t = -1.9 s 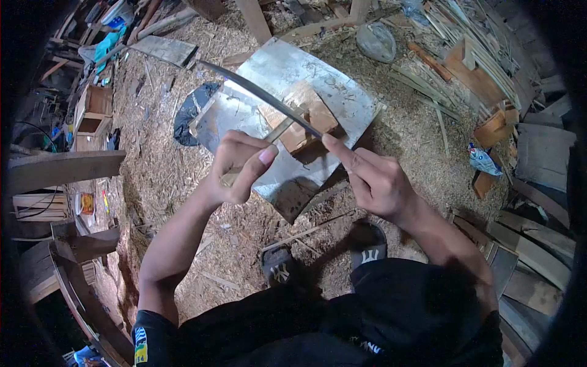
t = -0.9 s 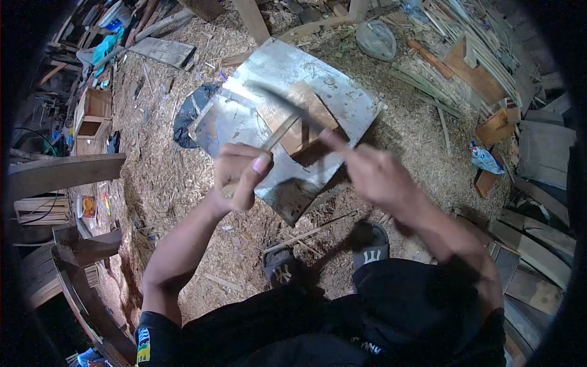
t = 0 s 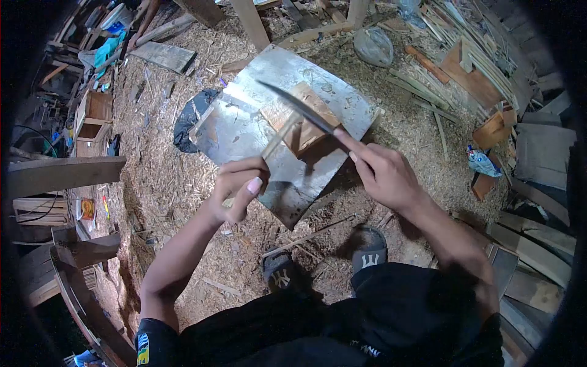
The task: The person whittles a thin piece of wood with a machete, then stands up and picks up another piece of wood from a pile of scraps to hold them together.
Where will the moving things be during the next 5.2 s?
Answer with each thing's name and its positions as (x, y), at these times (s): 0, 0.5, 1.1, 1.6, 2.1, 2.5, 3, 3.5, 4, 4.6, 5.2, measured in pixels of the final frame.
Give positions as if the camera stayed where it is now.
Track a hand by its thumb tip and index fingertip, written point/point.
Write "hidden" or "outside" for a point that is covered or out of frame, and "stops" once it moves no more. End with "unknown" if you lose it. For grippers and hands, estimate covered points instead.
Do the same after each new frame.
machete with black handle: (316, 119) (343, 101) (341, 110) stops
thin pale wood strip: (270, 150) (246, 135) (255, 145) (251, 154) (252, 158) (254, 161) (254, 163) (254, 169) (255, 174) (267, 156) (275, 169)
left hand: (257, 175)/(255, 191) (218, 140)/(231, 116) (206, 142)/(228, 122) (204, 142)/(227, 125) (207, 142)/(232, 124) (208, 147)/(227, 130) (210, 148)/(227, 134) (209, 151)/(225, 142) (207, 153)/(221, 148) (214, 130)/(230, 135) (228, 135)/(240, 148)
right hand: (361, 156)/(342, 127) (356, 126)/(351, 110) (320, 123)/(316, 119) (320, 139)/(320, 133) (320, 153)/(317, 160) (325, 153)/(323, 163) (322, 161)/(322, 167) (325, 166)/(324, 173) (326, 172)/(323, 178) (336, 145)/(330, 150) (329, 143)/(322, 152)

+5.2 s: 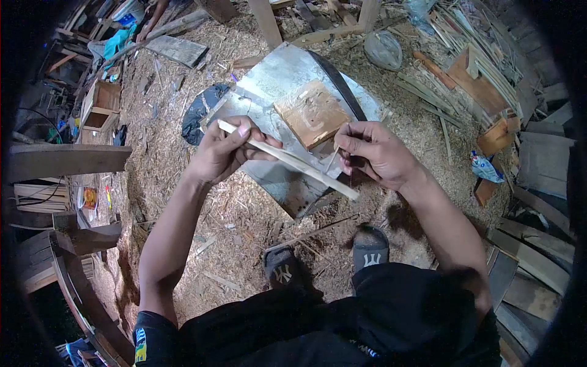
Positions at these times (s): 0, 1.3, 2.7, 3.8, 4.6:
machete with black handle: (353, 104) (353, 104) (316, 135) (322, 140) (329, 129)
thin pale wood strip: (288, 159) (292, 100) (297, 153) (293, 155) (289, 145)
left hand: (244, 123)/(254, 136) (266, 123)/(264, 127) (291, 167)/(287, 181) (281, 172)/(272, 167) (283, 154)/(272, 168)
right hand: (341, 137)/(334, 145) (386, 85)/(372, 85) (351, 166)/(368, 161) (352, 168)/(371, 166) (356, 160)/(376, 158)

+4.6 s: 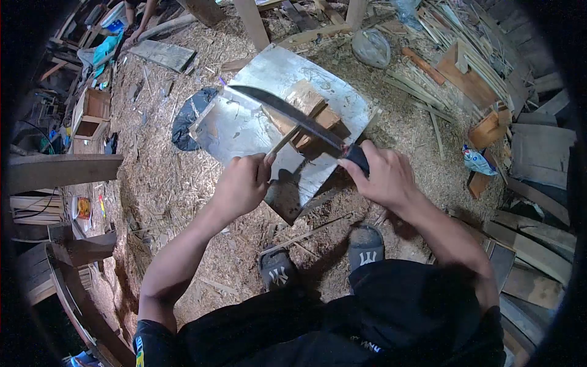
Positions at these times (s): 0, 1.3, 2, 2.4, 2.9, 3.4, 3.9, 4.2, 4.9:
machete with black handle: (317, 129) (318, 129) (331, 114) (322, 133) (332, 124) (364, 110) (368, 110) (389, 135) (372, 131)
thin pale wood strip: (278, 148) (281, 150) (282, 148) (273, 150) (276, 142) (278, 131) (289, 121) (289, 126) (298, 149)
left hand: (272, 157)/(262, 171) (269, 169)/(262, 165) (271, 166)/(261, 171) (269, 163)/(258, 171) (266, 154)/(253, 177) (257, 144)/(257, 161) (254, 130)/(259, 135) (252, 132)/(257, 140) (260, 145)/(261, 148)
right hand: (346, 160)/(367, 156) (346, 160)/(363, 151) (355, 148)/(377, 144) (354, 163)/(376, 160) (357, 153)/(380, 151) (379, 141)/(392, 146) (389, 146)/(396, 146) (399, 156)/(408, 155) (353, 144)/(349, 148)

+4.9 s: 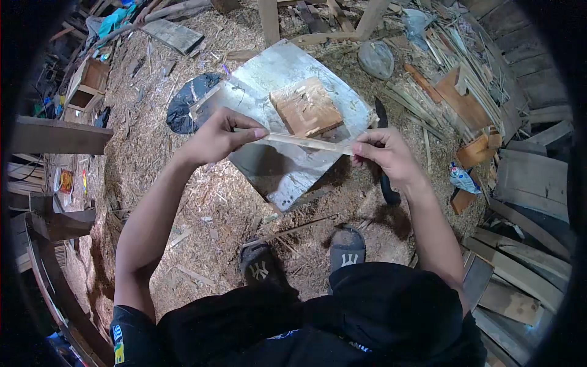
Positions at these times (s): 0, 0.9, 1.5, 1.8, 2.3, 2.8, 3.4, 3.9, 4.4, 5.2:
thin pale wood strip: (301, 142) (315, 149) (324, 146) (337, 127) (333, 133) (341, 125) (413, 120) (421, 119) (421, 123) hidden
left hand: (264, 132)/(263, 136) (277, 134)/(277, 136) (278, 129)/(281, 134) (287, 117)/(282, 135) (288, 123)/(292, 126) (293, 115)/(294, 123) (341, 81)/(337, 87) (352, 55)/(347, 57) (350, 65)/(349, 65) unknown
right hand: (354, 145)/(349, 148) (359, 127)/(350, 133) (358, 136)/(343, 140) (374, 115)/(365, 118) (362, 122)/(353, 123) (397, 121)/(371, 125) (456, 142)/(447, 138) (447, 133)/(442, 132) (447, 126)/(442, 125) unknown

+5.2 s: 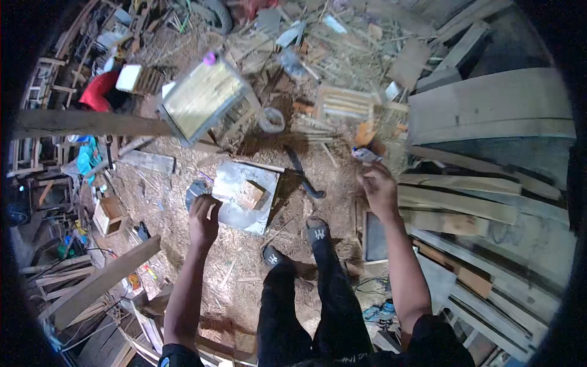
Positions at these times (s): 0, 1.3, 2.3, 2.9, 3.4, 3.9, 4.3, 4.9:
thin pale wood strip: (367, 164) (546, 224) (525, 107) (528, 69) (523, 48) (488, 13) outside outside
left hand: (218, 203)/(216, 203) (76, 220)/(80, 209) (166, 46)/(170, 42) outside unknown
right hand: (363, 174)/(366, 167) (554, 216)/(537, 222) (517, 86)/(514, 100) (527, 63)/(523, 63) (523, 43)/(520, 46) (503, 24)/(502, 27) outside outside

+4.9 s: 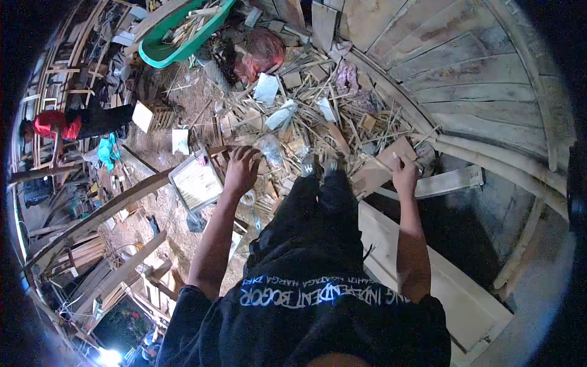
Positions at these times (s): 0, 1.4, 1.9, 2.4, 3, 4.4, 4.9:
thin pale wood strip: (398, 159) (352, 127) (352, 127) (339, 136) (332, 134) (327, 138) (321, 137)
flat tan wood slat: hidden hidden hidden (336, 132) (331, 133) (326, 137) (321, 136)
left hand: (256, 159)/(256, 150) (305, 127)/(306, 122) (306, 139)/(308, 135) (318, 127)/(319, 128) (317, 125)/(319, 125) (317, 129)/(315, 128) (310, 130)/(309, 128)
right hand: (395, 155)/(396, 159) (356, 135)/(358, 133) (349, 134)/(352, 133) (343, 140)/(343, 137) (348, 135)/(346, 136) (342, 142)/(344, 143) (336, 142)/(338, 141)

